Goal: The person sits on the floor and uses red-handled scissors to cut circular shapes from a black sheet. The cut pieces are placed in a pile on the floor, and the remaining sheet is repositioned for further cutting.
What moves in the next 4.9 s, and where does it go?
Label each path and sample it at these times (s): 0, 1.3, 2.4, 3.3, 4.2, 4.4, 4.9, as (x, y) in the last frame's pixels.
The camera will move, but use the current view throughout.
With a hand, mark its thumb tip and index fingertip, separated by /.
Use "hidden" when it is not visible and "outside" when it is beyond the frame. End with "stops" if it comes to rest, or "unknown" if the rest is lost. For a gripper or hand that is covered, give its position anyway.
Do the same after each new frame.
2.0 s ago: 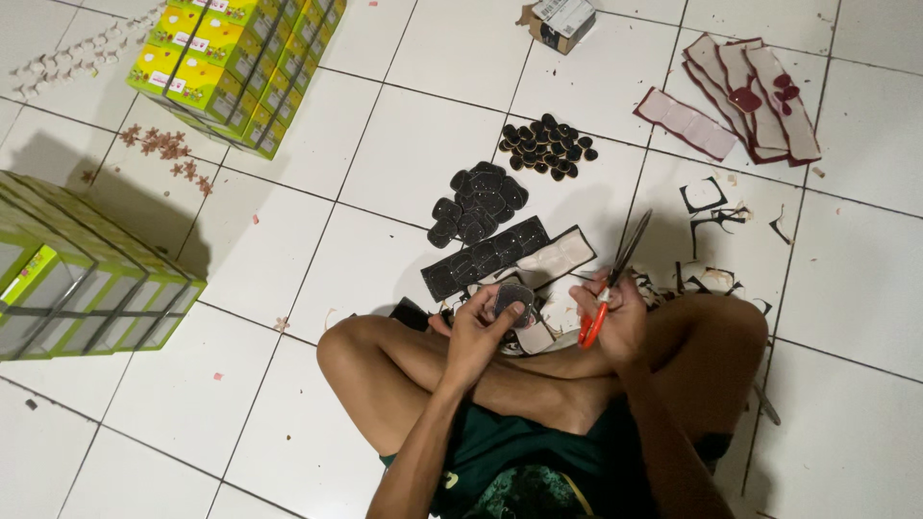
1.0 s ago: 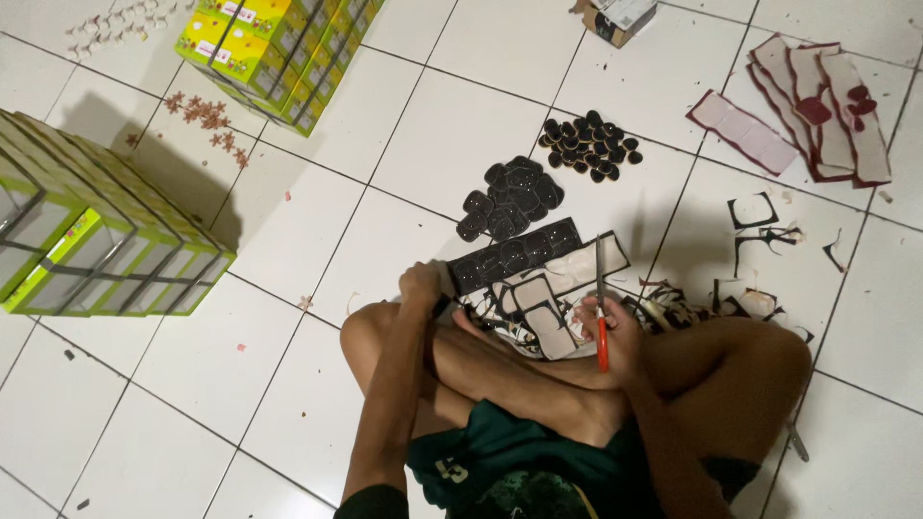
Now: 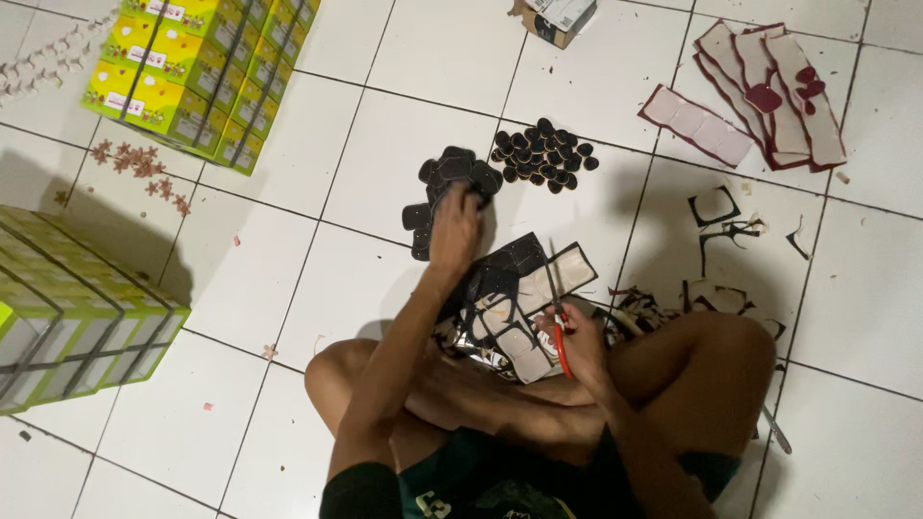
red-handled scissors: (558, 314) (615, 321) (673, 315) (561, 391) (553, 394) (555, 394) (556, 387)
short black sheet with white backing: (513, 337) (543, 346) (594, 319) (502, 309) (522, 353) (526, 352) (546, 356)
black strip with white backing: (554, 280) (554, 280) (541, 275) (548, 302) stops
left hand: (488, 204)/(479, 172) (511, 312)/(520, 315) (530, 325)/(518, 302) (487, 309)/(481, 282) (508, 342)/(500, 317) (510, 343)/(503, 318) (527, 358)/(521, 332)
right hand: (536, 318)/(543, 309) (573, 312)/(592, 308) (642, 296)/(661, 290) (550, 408)/(539, 388) (544, 401)/(536, 403) (544, 403)/(542, 409) (544, 400)/(529, 385)

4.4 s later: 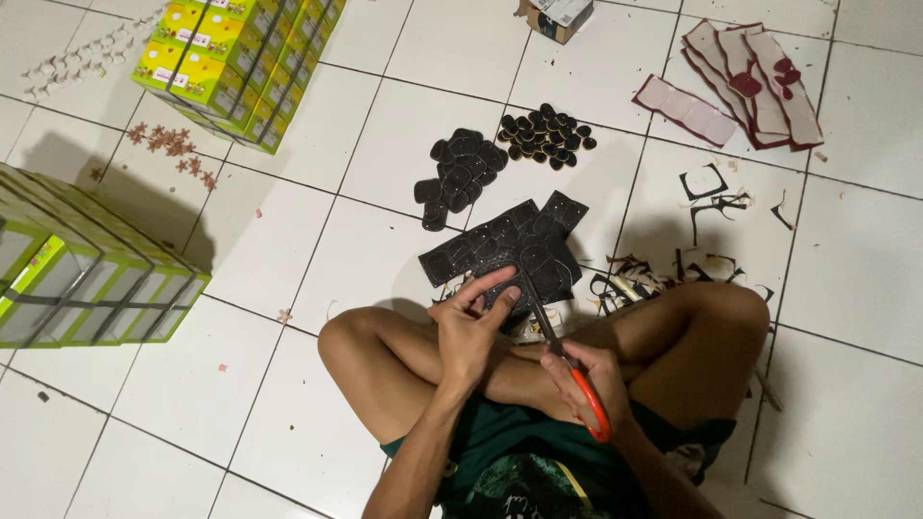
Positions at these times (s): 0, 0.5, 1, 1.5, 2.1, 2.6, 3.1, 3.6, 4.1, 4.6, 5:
red-handled scissors: (557, 350) (557, 342) (560, 341) (562, 345) (569, 339) (576, 347) (572, 346) (563, 334) (572, 341) stops
short black sheet with white backing: (531, 272) (549, 276) (547, 271) (580, 294) stops
rounded black patch: hidden hidden hidden (513, 288) (520, 294) (518, 301) (526, 282) (525, 289) (522, 293) (523, 295) (530, 302)
left hand: (515, 292)/(508, 271) (530, 309)/(525, 285) (531, 309)/(530, 287) (518, 299)/(522, 283) (529, 307)/(537, 290) (521, 311)/(539, 296) (520, 288)/(517, 265) (533, 297)/(527, 276) (537, 303)/(532, 280) (537, 304)/(539, 281) (546, 314)/(553, 293)
right hand: (546, 358)/(544, 367) (547, 353)/(532, 342) (553, 347)/(541, 356) (557, 357)/(544, 344) (559, 350)/(547, 333) (563, 356)/(552, 347) (556, 349)/(550, 349) (557, 344)/(537, 325) (559, 347)/(546, 342) (563, 349)/(557, 352) (565, 345)/(556, 337)

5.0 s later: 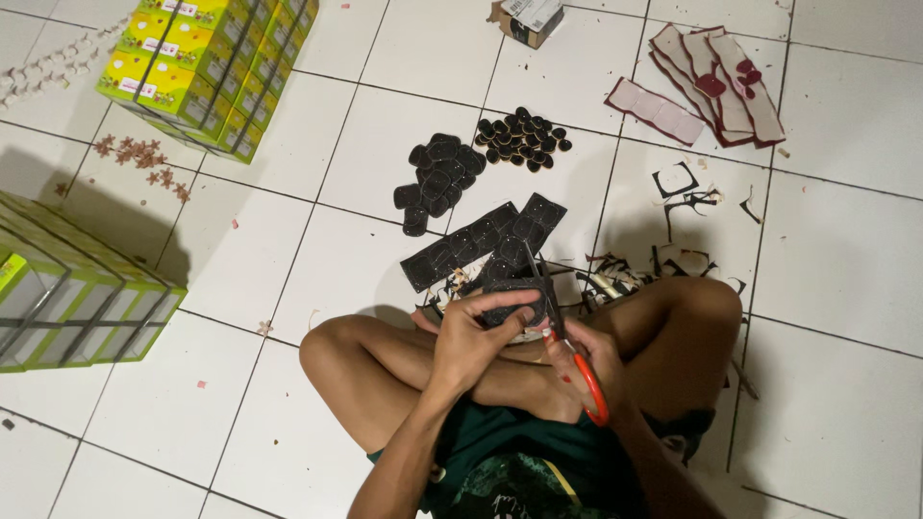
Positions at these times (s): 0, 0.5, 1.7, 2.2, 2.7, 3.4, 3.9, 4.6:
rounded black patch: (512, 301) (506, 298) (503, 284) (508, 282) (521, 298) (510, 297) (503, 299) (497, 278)
left hand: (528, 313)/(534, 292) (513, 316)/(526, 293) (519, 301)/(514, 275) (521, 301)/(519, 277) (525, 307)/(523, 284) (516, 310)/(523, 288) (502, 310)/(522, 289) (510, 285)/(507, 268)
right hand: (548, 343)/(540, 336) (549, 347)/(540, 346) (542, 350)/(533, 342) (541, 348)/(539, 352) (546, 339)/(537, 342) (549, 348)/(543, 349) (548, 353)/(547, 358) (534, 348)/(527, 346)

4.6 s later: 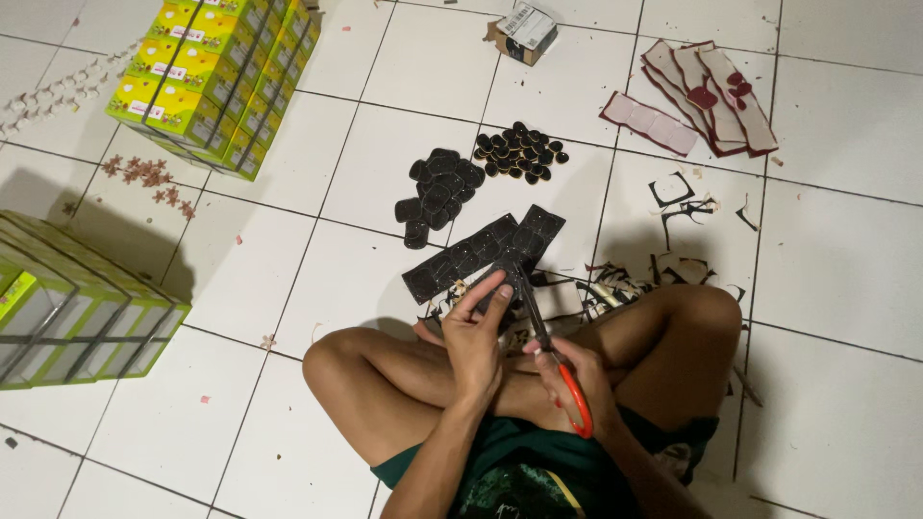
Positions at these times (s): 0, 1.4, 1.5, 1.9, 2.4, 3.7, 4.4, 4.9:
red-handled scissors: (548, 347) (553, 344) (554, 341) (556, 341) (558, 346) (566, 331) (571, 321) (590, 319)
rounded black patch: (498, 288) (500, 299) (503, 304) (508, 311) (500, 294) (424, 220) (435, 201) (435, 201)
left hand: (510, 295)/(507, 278) (519, 308)/(516, 287) (526, 313)/(526, 293) (524, 320)/(528, 298) (513, 317)/(493, 261) (429, 222)/(413, 195) (494, 293)/(484, 276) (543, 312)/(545, 300)
right hand: (536, 358)/(529, 355) (542, 352)/(538, 353) (542, 352)/(535, 346) (546, 352)/(537, 349) (548, 355)/(541, 355) (566, 332)/(556, 349) (576, 314)/(557, 332) (593, 318)/(572, 324)

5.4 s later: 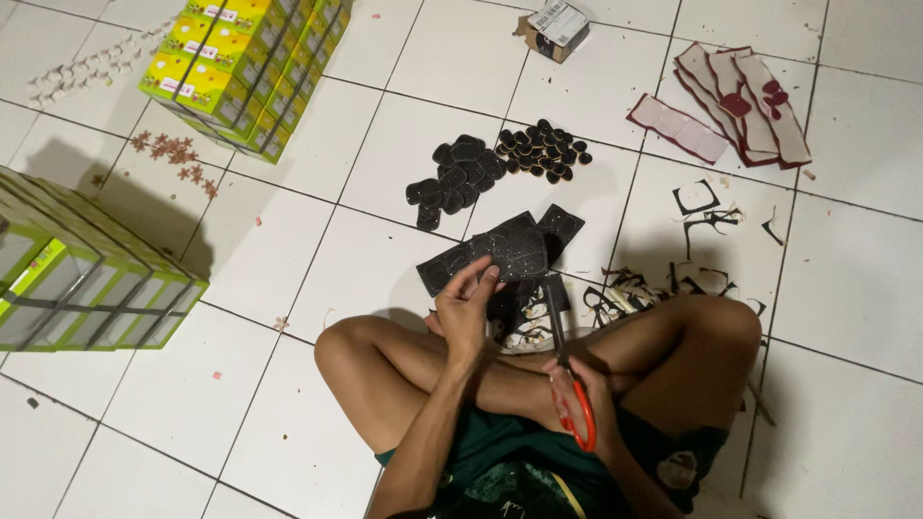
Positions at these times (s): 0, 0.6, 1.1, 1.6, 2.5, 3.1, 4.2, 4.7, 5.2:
red-handled scissors: (564, 363) (548, 350) (556, 357) (559, 348) (574, 344) (567, 344) (560, 344) (560, 337) (564, 343)
short black sheet with white backing: (508, 252) (517, 276) (524, 281) (542, 290) (552, 294) stops
left hand: (494, 267)/(489, 252) (502, 293)/(494, 272) (507, 297)/(502, 275) (524, 313)/(525, 291) (512, 300)/(518, 284) (527, 315)/(532, 298) (519, 296)/(517, 273) (531, 298)/(527, 278) (529, 304)/(529, 282)
right hand: (555, 369)/(547, 371) (538, 359)/(525, 346) (542, 362)/(539, 368) (547, 356)/(532, 345) (567, 347)/(550, 344) (560, 356)/(544, 342) (545, 349)/(540, 347) (553, 345)/(536, 328) (552, 347)/(543, 350)

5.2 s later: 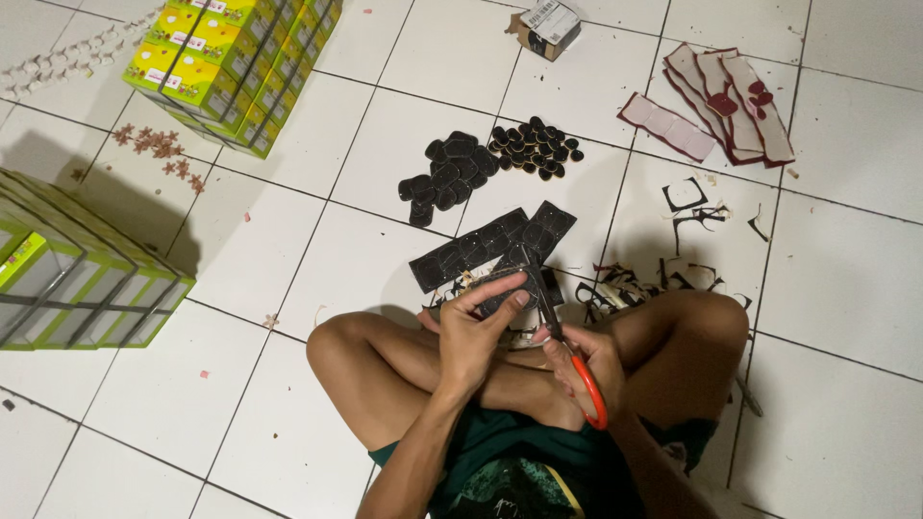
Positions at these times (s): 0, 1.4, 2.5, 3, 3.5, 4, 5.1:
rounded black patch: (503, 293) (505, 291) (514, 290) (520, 292) (513, 287) (523, 300) (516, 277)

